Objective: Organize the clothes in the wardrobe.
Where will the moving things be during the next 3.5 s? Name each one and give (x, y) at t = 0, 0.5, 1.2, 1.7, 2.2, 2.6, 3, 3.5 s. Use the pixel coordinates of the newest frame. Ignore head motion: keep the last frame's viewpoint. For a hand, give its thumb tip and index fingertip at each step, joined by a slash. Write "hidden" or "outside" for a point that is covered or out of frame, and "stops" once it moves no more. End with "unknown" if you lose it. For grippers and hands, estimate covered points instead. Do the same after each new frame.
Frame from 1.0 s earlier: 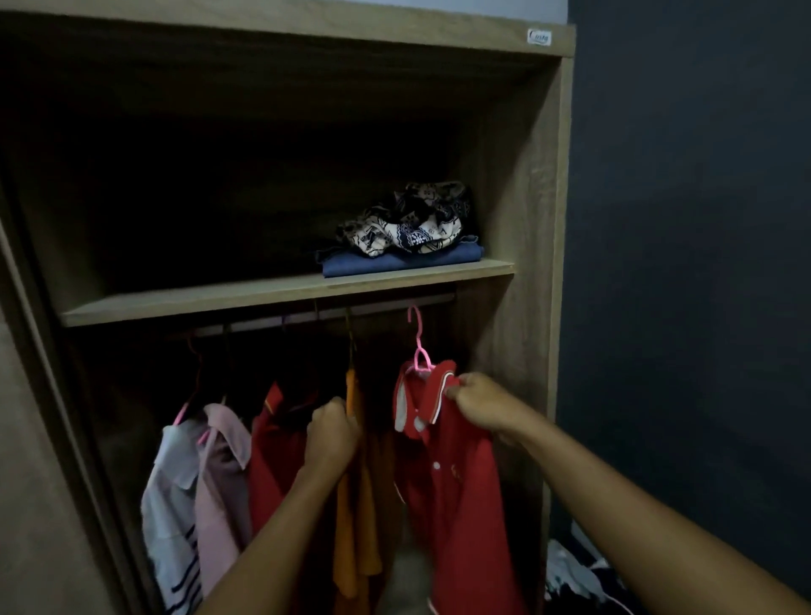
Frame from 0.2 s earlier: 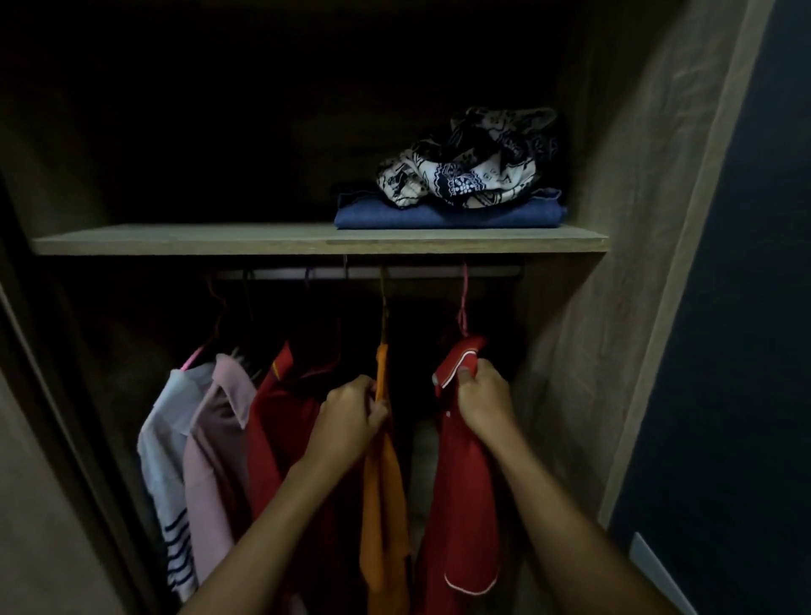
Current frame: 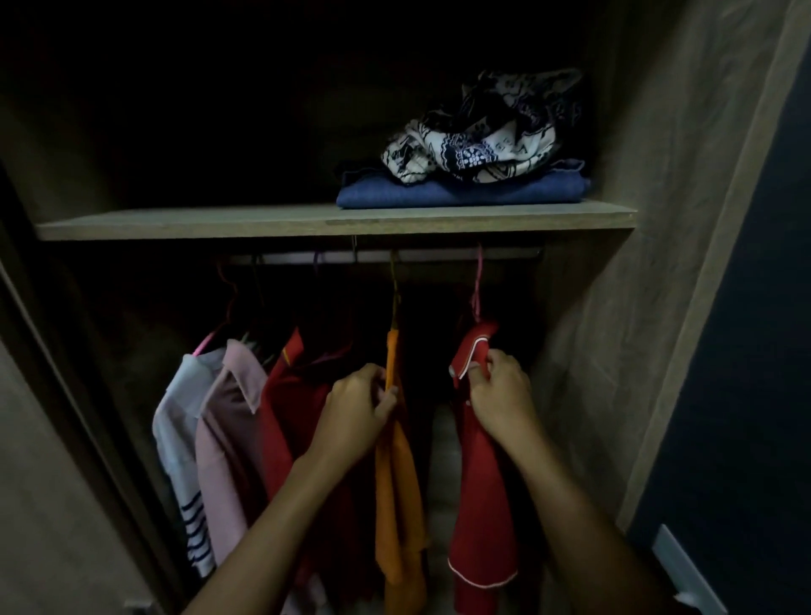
red polo shirt with white trim on pink hanger: (483, 469) (464, 472) (464, 472) (464, 472) (464, 472) (464, 472) hidden hidden
wooden sliding wardrobe door: (57, 514) (57, 514) outside outside (107, 423) (250, 411) (328, 404) (378, 396)
left hand: (397, 386)/(396, 381) (161, 365)/(155, 352) (25, 409)/outside (77, 415)/(43, 379) (284, 429)/(228, 387) (428, 446)/(381, 392) (516, 455)/(475, 396) (577, 464)/(539, 401)
right hand: (473, 364)/(479, 356) (245, 462)/(241, 470) outside outside outside outside outside outside

